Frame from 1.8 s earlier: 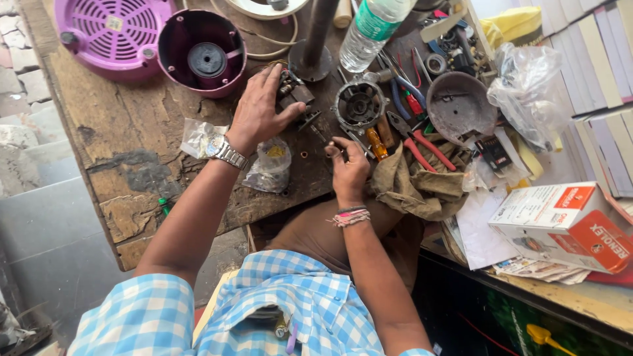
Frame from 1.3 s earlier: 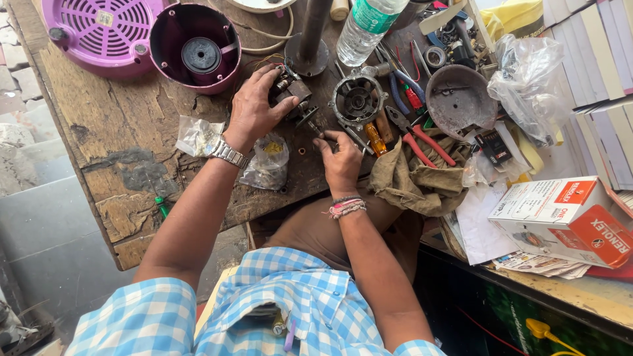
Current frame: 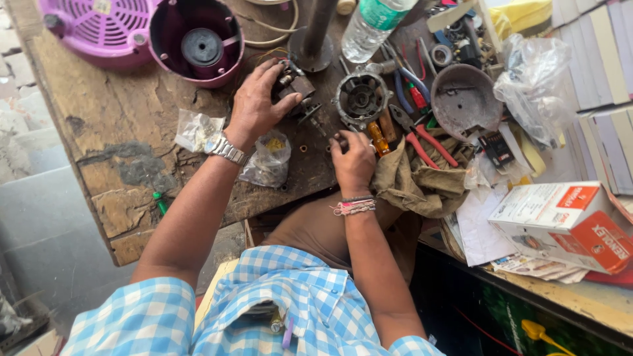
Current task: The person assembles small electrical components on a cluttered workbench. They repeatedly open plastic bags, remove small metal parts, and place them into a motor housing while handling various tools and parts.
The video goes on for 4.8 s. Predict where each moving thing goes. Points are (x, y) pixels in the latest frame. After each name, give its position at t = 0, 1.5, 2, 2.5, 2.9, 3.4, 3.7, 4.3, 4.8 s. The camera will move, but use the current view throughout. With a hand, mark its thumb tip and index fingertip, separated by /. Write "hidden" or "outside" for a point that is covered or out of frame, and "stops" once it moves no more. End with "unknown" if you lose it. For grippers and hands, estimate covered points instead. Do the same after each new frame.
small copper bushing: (334, 140) (305, 139) stops
small copper bushing: hidden (327, 139) (318, 126) (318, 122) (327, 136) (334, 150) stops
right hand: (331, 142)/(340, 135) (321, 140)/(331, 130) (313, 129)/(323, 120) (310, 127)/(321, 120) (320, 137)/(330, 132) (342, 140)/(343, 131) (329, 139)/(335, 132) (321, 136)/(330, 128) (319, 130)/(329, 124)

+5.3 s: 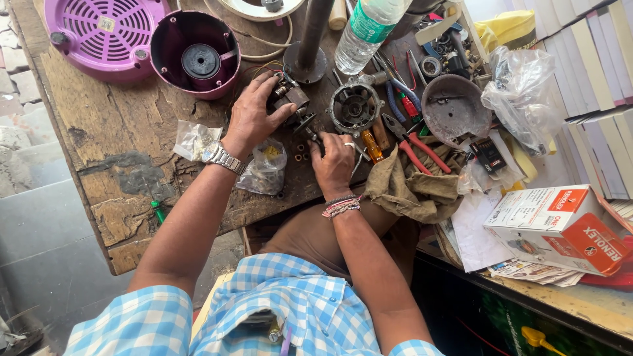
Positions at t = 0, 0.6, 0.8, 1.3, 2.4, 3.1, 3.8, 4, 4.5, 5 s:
clear plastic bag of dark metal parts: (263, 169) (263, 169) (263, 169) (261, 169) (287, 164) (290, 166) (295, 170) (298, 170) (301, 161) (299, 163)
left hand: (294, 108)/(276, 76) (295, 110)/(277, 77) (292, 104)/(275, 72) (234, 157)/(234, 151) (264, 147)/(273, 133) (262, 147)/(267, 142) (275, 154)/(275, 148) (278, 154)/(279, 150) (279, 168)/(279, 151) (278, 166)/(282, 150)
right hand: (311, 141)/(322, 132) (322, 151)/(330, 141) (308, 157)/(312, 144) (275, 165)/(272, 153) (300, 177)/(297, 158) (289, 175)/(289, 156) (290, 168)/(290, 151) (296, 165)/(295, 150) (312, 159)/(304, 152) (297, 170)/(296, 151)

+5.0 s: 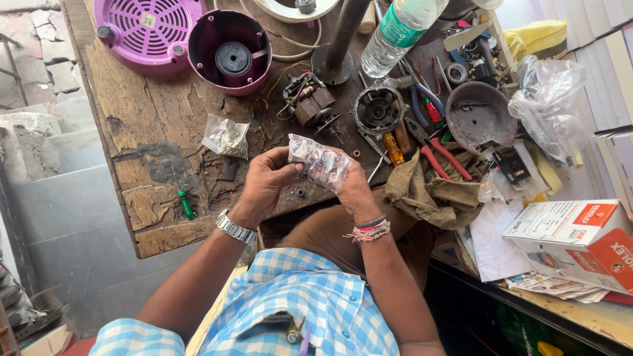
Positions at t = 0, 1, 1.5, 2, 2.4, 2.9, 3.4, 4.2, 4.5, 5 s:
clear plastic bag of dark metal parts: (319, 162) (312, 161) (312, 160) (315, 163) (314, 164) (311, 165) (307, 167) (291, 165) stops
left hand: (299, 164)/(304, 149) (286, 153)/(293, 153) (288, 163)/(292, 148) (296, 167)/(296, 151) (294, 165)/(295, 159) (287, 155)/(291, 152) (294, 158)/(297, 156) (287, 170)/(281, 155) (286, 170)/(280, 155) (279, 158)/(275, 150)
right hand: (318, 169)/(317, 150) (302, 169)/(309, 144) (304, 165)/(311, 146) (314, 168)/(309, 154) (313, 167)/(309, 157) (309, 170)/(305, 157) (306, 161)/(301, 155) (291, 166)/(292, 161) (300, 170)/(305, 163) (295, 175)/(294, 167)

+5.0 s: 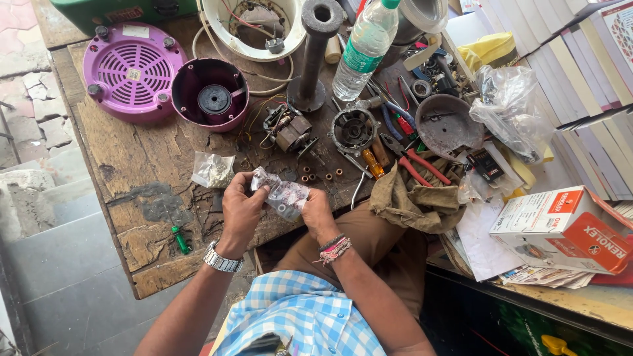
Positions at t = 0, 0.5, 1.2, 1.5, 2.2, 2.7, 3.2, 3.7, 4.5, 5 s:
clear plastic bag of dark metal parts: (280, 194) (280, 186) (281, 188) (282, 186) (280, 169) (281, 167) (279, 166) (277, 171) (288, 180) (288, 180)
small copper bushing: hidden hidden hidden hidden hidden (294, 185) (300, 183) (306, 179) (325, 164) (315, 156)
left hand: (267, 185)/(263, 178) (276, 192)/(261, 177) (290, 202)/(272, 184) (291, 202)/(282, 181) (281, 181)/(274, 164) (284, 181)/(282, 166) (270, 167)/(264, 159) (269, 180)/(257, 166) (303, 137)/(276, 99) (305, 144)/(281, 107)
right hand: (284, 199)/(282, 192) (289, 190)/(284, 187) (284, 198)/(280, 193) (287, 192)/(281, 194) (299, 178)/(291, 174) (294, 189)/(291, 183) (301, 187)/(300, 175) (305, 184)/(306, 172) (323, 166)/(327, 158) (311, 155)/(319, 148)

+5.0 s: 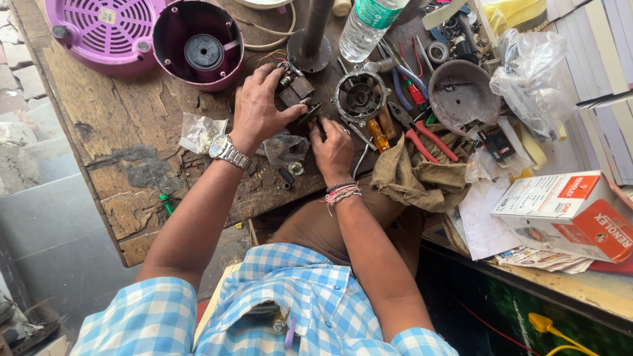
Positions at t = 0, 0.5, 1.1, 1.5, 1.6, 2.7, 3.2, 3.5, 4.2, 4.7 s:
left hand: (305, 110)/(279, 65) (305, 112)/(280, 69) (304, 111)/(279, 68) (303, 111)/(279, 68) (303, 110)/(279, 68) (305, 111)/(280, 67) (305, 111)/(280, 68) (305, 112)/(280, 68) (305, 111)/(280, 68) (283, 166)/(270, 132)
right hand: (311, 122)/(320, 114) (311, 126)/(321, 116) (324, 159)/(330, 143) (331, 142)/(341, 135) (331, 141)/(337, 136) (324, 137)/(337, 129) (333, 137)/(342, 126) (334, 137)/(342, 128) (329, 143)/(332, 133) (297, 161)/(297, 148)

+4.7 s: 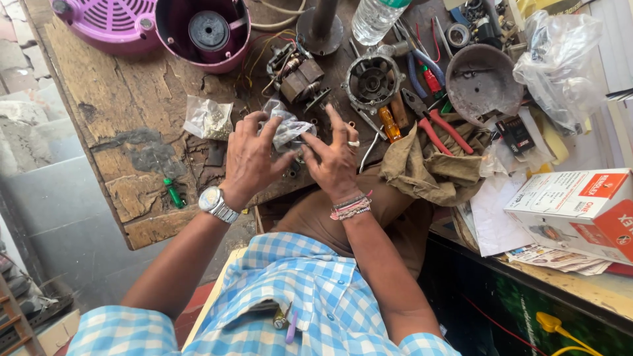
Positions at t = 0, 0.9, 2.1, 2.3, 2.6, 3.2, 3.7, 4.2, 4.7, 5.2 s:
small copper bushing: hidden hidden hidden hidden hidden (336, 127) (332, 121) (322, 110) stops
left hand: (290, 154)/(277, 118) (284, 120)/(278, 112) (287, 143)/(284, 116) (282, 146)/(283, 117) (281, 147)/(283, 121) (297, 138)/(283, 106) (311, 97)/(287, 46) (309, 98)/(289, 50) (311, 101)/(288, 48) (313, 106)/(287, 50)
right hand: (304, 148)/(304, 135) (301, 136)/(299, 124) (303, 144)/(303, 130) (302, 146)/(300, 131) (298, 154)/(299, 139) (335, 132)/(341, 119) (328, 123)/(338, 114) (320, 113)/(330, 107) (313, 111)/(332, 98) (319, 112)/(331, 104)

